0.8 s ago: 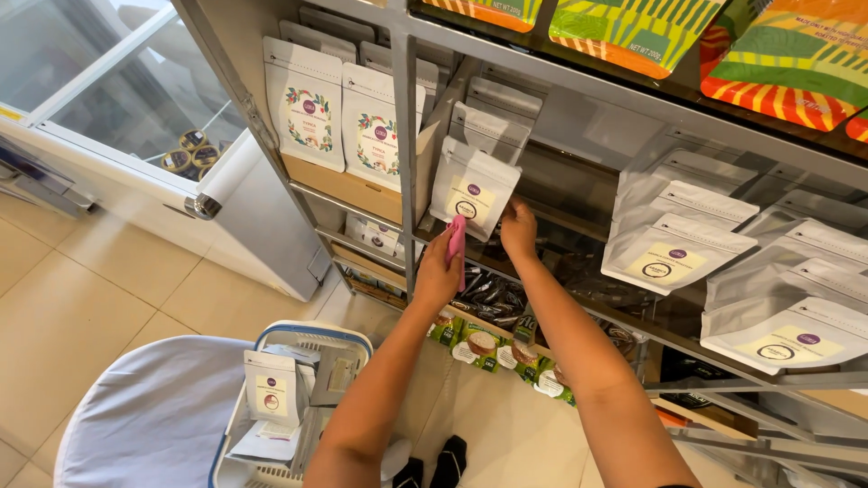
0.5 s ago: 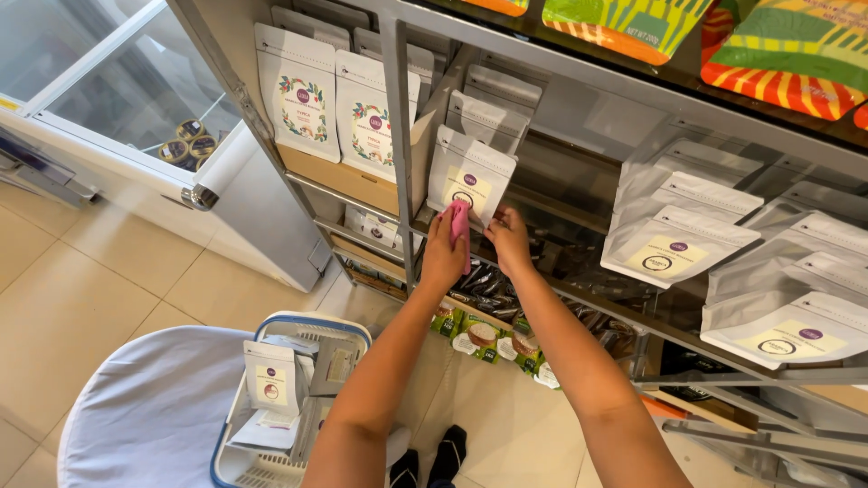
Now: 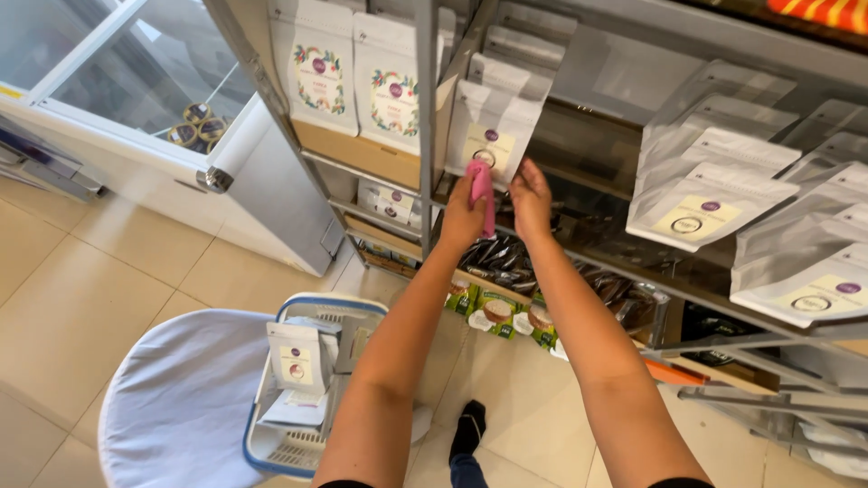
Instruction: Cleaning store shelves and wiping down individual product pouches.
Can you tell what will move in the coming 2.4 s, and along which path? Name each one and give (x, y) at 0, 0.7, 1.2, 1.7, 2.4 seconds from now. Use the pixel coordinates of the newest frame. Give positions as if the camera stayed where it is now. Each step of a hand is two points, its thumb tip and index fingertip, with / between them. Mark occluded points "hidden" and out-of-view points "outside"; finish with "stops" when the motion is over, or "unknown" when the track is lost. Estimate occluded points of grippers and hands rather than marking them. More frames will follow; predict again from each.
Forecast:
pink cleaning cloth: (481, 190) (265, 370) (286, 421) (251, 427) (237, 421)
white pouch with cream label and brown circle: (294, 359) (294, 359) (294, 359) (294, 355) (274, 354)
left hand: (484, 198)/(474, 169) (264, 368)/(251, 347) (291, 417)/(289, 417) (252, 429)/(254, 415) (239, 430)/(235, 406)
right hand: (514, 179)/(528, 155) (372, 389)/(376, 376) (350, 414)/(355, 407) (329, 376)/(349, 355) (312, 351)/(319, 354)

